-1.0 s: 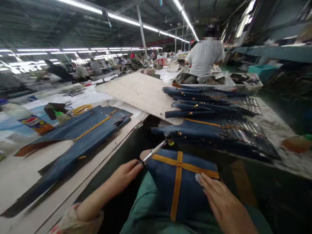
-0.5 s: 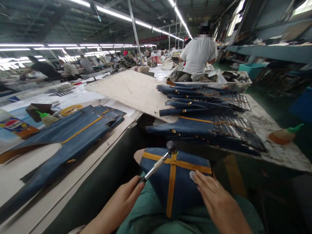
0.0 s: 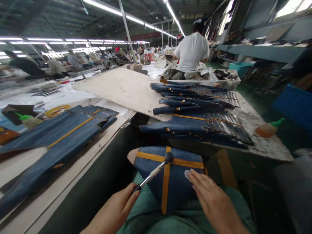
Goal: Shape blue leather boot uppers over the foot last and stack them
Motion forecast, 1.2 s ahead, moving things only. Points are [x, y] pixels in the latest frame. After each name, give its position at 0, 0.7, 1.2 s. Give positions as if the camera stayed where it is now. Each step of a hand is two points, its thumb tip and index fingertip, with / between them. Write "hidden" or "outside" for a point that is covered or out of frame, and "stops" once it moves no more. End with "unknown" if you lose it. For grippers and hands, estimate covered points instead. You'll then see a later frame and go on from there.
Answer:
small mallet with black handle: [148, 178] [168, 172] [181, 179]
small white-tipped seam tool: [188, 175] [191, 177] [192, 180]
left hand: [139, 191]/[139, 198] [160, 184]/[157, 191] [171, 189]/[167, 193]
right hand: [197, 187]/[187, 174] [200, 190]/[190, 177] [201, 193]/[191, 179]

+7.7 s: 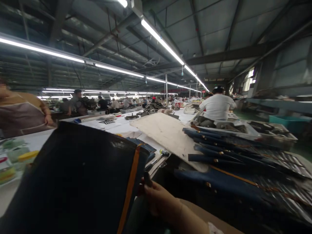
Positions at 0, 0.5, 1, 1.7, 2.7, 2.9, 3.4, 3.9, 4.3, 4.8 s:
blue leather boot upper with tan strips: [90, 182] [134, 179] [189, 171] outside outside outside outside outside outside outside
small white-tipped seam tool: hidden hidden [246, 154] outside outside outside outside outside outside outside
right hand: [144, 187]/[136, 185] [198, 191]/[187, 186] [228, 158]/[227, 160] outside/[273, 229] outside outside outside outside outside outside

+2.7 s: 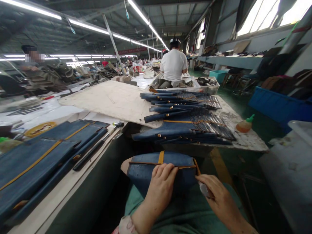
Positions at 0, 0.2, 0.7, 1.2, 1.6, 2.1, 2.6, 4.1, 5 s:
blue leather boot upper with tan strips: [163, 171] [162, 170] [161, 172] [160, 171] [160, 169] [160, 175] [160, 176] [160, 173] [159, 178]
small white-tipped seam tool: [205, 190] [205, 176] [215, 165] [193, 167] [178, 167] [167, 168] [167, 168] [168, 164] [148, 164]
left hand: [171, 176]/[178, 168] [176, 174]/[182, 167] [194, 177]/[194, 166] [185, 175]/[188, 166] [171, 173]/[176, 166] [153, 178]/[158, 166] [152, 175]/[156, 164] [155, 175]/[160, 168] [140, 176]/[145, 165]
right hand: [206, 189]/[196, 180] [200, 175]/[195, 167] [208, 164]/[204, 154] [202, 175]/[194, 166] [185, 175]/[178, 167] [171, 174]/[164, 167] [169, 171]/[163, 167] [175, 168]/[167, 162] [157, 169]/[146, 166]

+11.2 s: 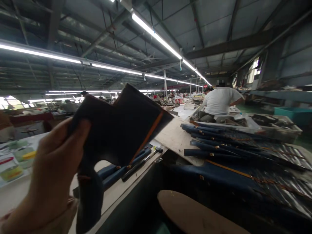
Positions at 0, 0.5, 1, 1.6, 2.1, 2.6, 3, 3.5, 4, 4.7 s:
blue leather boot upper with tan strips: [119, 130] [205, 175] [192, 195] outside outside [206, 232] [206, 231] [207, 229] [208, 233] outside
small white-tipped seam tool: hidden hidden hidden outside outside outside outside outside [216, 227] [214, 226]
left hand: [81, 124]/[85, 124] [146, 145]/[147, 140] [152, 187]/[153, 178] [166, 196]/[168, 188] outside outside outside outside [204, 232]/[212, 223] outside/[202, 223]

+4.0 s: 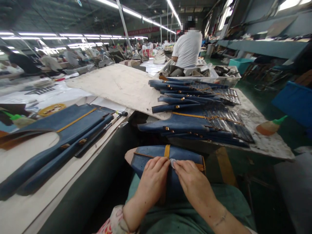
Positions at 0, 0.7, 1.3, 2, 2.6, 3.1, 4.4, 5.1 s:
small mallet with black handle: [104, 131] [104, 131] [104, 131] [104, 131] [104, 131] [104, 131] [106, 129] [140, 177]
small white-tipped seam tool: [174, 164] [172, 165] [171, 164] [172, 161] [162, 161] [149, 158] [171, 170] [176, 173]
left hand: [164, 171]/[171, 162] [157, 177]/[163, 165] [162, 168]/[166, 165] [162, 173]/[167, 165] [153, 171]/[160, 162] [142, 168]/[146, 158] [98, 140]/[98, 135] [122, 196]/[127, 200]
right hand: [180, 171]/[172, 164] [175, 168]/[168, 163] [174, 167]/[168, 164] [181, 168]/[172, 159] [170, 166]/[161, 162] [156, 164]/[147, 159] [182, 183]/[170, 172] [186, 186]/[175, 174]

